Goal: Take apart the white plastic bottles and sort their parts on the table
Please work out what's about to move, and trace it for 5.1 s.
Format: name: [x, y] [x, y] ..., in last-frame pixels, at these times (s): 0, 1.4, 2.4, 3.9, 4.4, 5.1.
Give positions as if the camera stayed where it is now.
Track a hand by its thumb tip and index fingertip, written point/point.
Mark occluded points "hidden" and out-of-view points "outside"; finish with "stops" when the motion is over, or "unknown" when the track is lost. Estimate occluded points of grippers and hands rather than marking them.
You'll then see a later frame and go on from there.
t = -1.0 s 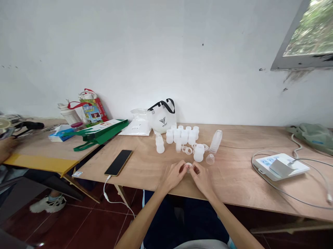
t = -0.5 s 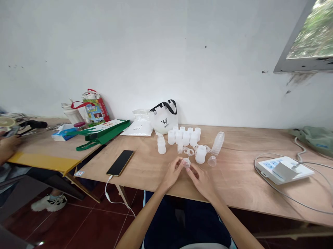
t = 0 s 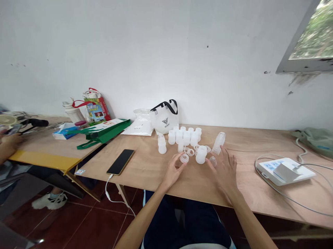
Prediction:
white plastic bottle body: [201, 154] [201, 170] [200, 167] [195, 168] [196, 167] [198, 163]
clear dome bottle cap: [213, 161] [213, 161] [213, 161] [213, 161] [213, 161] [189, 155]
left hand: [186, 163]/[185, 153] [193, 165]/[189, 159] [192, 174]/[192, 158] [186, 166]/[181, 155] [186, 162]/[183, 156] [190, 172]/[186, 162]
right hand: [208, 159]/[210, 152] [195, 171]/[193, 165] [203, 160]/[201, 161] [190, 173]/[197, 169] [192, 171]/[197, 167] [196, 165]/[198, 163]

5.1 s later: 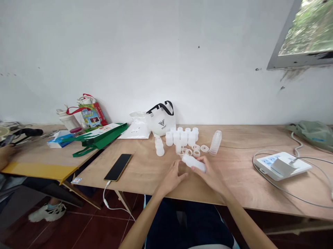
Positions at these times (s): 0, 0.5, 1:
white plastic bottle body: [196, 164] [208, 157] [200, 167]
white screw collar with teat: [186, 159] [198, 149] [186, 162]
clear dome bottle cap: [184, 156] [170, 153] [178, 161]
left hand: [188, 173]/[185, 163] [171, 154]/[167, 147] [183, 163]/[179, 158]
right hand: [194, 166]/[196, 164] [206, 158]/[209, 156] [199, 172]/[197, 165]

